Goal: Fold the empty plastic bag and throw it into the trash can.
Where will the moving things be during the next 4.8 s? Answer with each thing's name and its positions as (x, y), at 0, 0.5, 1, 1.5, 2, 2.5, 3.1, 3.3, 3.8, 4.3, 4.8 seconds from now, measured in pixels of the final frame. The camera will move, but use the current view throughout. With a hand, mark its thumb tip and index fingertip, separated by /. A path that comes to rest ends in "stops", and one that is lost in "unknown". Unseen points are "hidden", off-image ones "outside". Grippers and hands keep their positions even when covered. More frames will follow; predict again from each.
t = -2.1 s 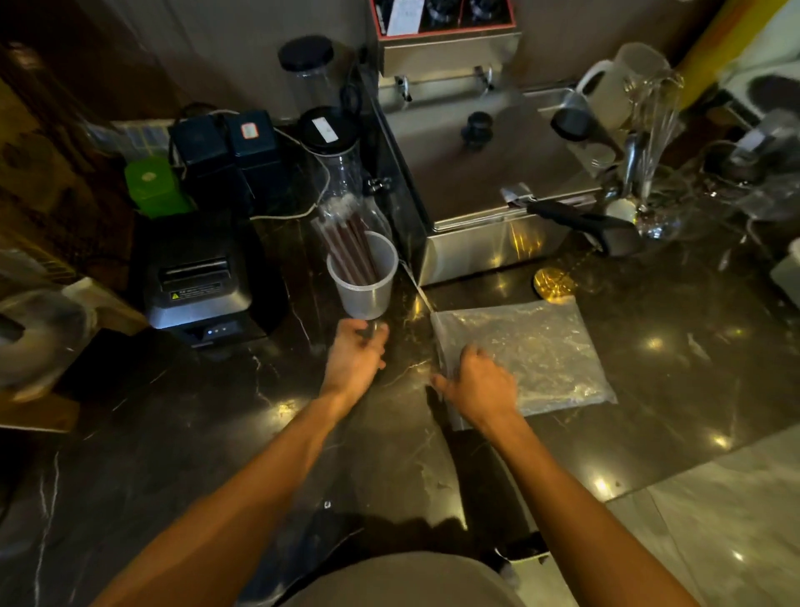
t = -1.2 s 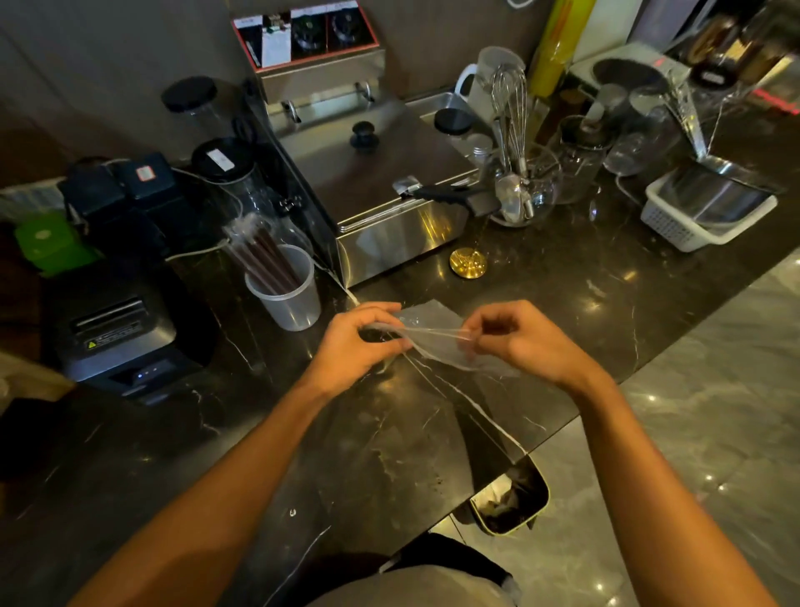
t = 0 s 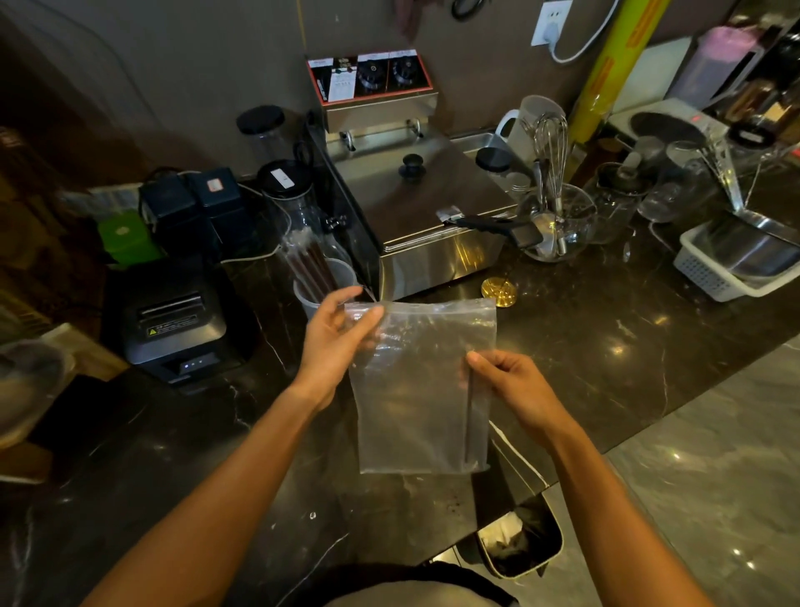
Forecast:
clear plastic zip bag: (421, 387) (385, 391) (339, 401) (345, 388) (344, 407) (319, 402) (320, 396) (290, 392) (266, 381) (269, 382) (304, 373)
brown wrapped straw: (470, 407) (433, 383) (375, 387) hidden hidden hidden hidden hidden (320, 169) hidden hidden
left hand: (375, 310)/(370, 294) (354, 327)/(362, 316) (310, 329)/(314, 325) (309, 320)/(314, 324) (336, 320)/(342, 322) (339, 317)/(346, 318) (331, 321)/(333, 325) (299, 309)/(298, 314) (240, 303)/(249, 303) (233, 301)/(259, 301) (260, 292)/(293, 292)
right hand: (472, 356)/(459, 371) (423, 339)/(418, 346) (329, 309)/(327, 315) (367, 332)/(362, 328) (354, 350)/(352, 340) (348, 375)/(337, 355) (337, 375)/(332, 352) (307, 350)/(301, 335) (327, 133)/(328, 65) (306, 247)/(304, 231) (359, 282)/(336, 279)

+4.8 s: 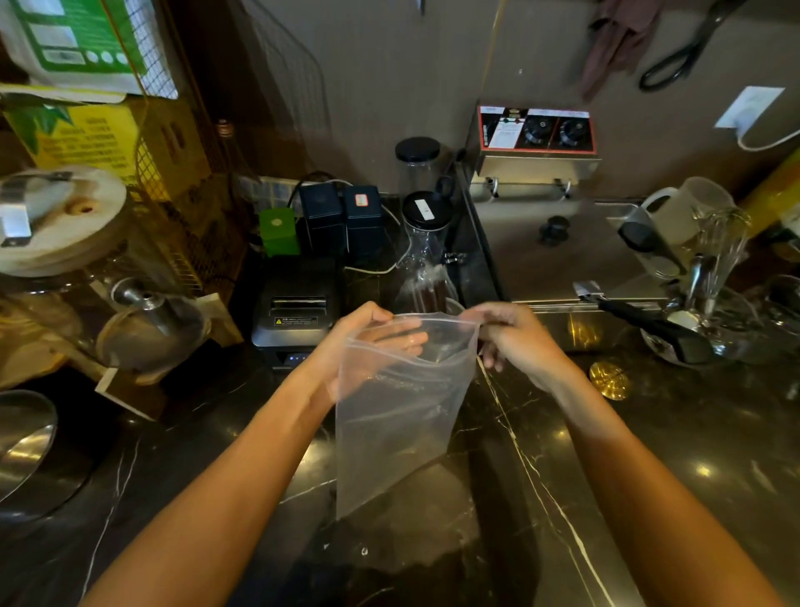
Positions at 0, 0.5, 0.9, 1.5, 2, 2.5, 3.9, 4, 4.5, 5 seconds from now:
clear plastic zip bag: (400, 407) (461, 429) (470, 434) (487, 424) (513, 451) (524, 448) (518, 433) (512, 437) (526, 455) (521, 442)
left hand: (392, 322)/(419, 330) (394, 307)/(442, 338) (437, 359)/(448, 365) (455, 380)/(463, 386) (470, 373)/(483, 391) (485, 429)/(491, 384) (475, 378)/(470, 395) (474, 382)/(471, 394) (489, 368)/(507, 378) (499, 423)/(495, 422)
right hand: (483, 337)/(461, 327) (526, 374)/(520, 387) (540, 391)/(531, 410) (557, 417)/(541, 420) (591, 416)/(567, 423) (577, 471)/(579, 431) (602, 446)/(594, 446) (626, 452)/(622, 453) (554, 450)/(545, 450) (568, 455)/(555, 462)

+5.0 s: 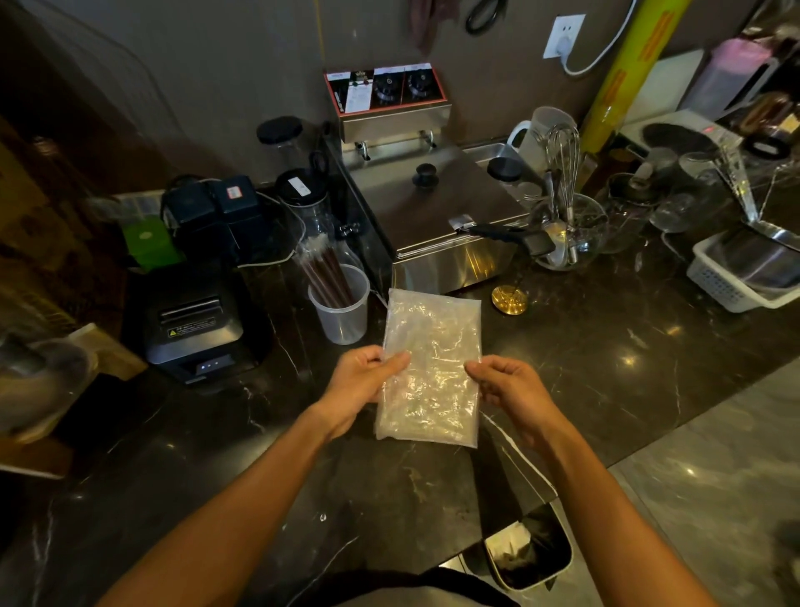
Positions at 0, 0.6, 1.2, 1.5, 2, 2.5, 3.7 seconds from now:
clear plastic zip bag: (430, 368) (447, 382) (480, 392) (501, 403) (583, 503) (640, 594) (552, 538)
left hand: (405, 358)/(406, 359) (409, 369)/(425, 356) (442, 366)/(466, 355) (474, 382)/(475, 381) (559, 507)/(552, 491) (612, 590)/(614, 589) (547, 558)/(533, 547)
right hand: (469, 365)/(463, 376) (481, 380)/(474, 369) (512, 397)/(495, 398) (530, 415)/(519, 411) (632, 560)/(623, 557) outside (576, 567)/(571, 567)

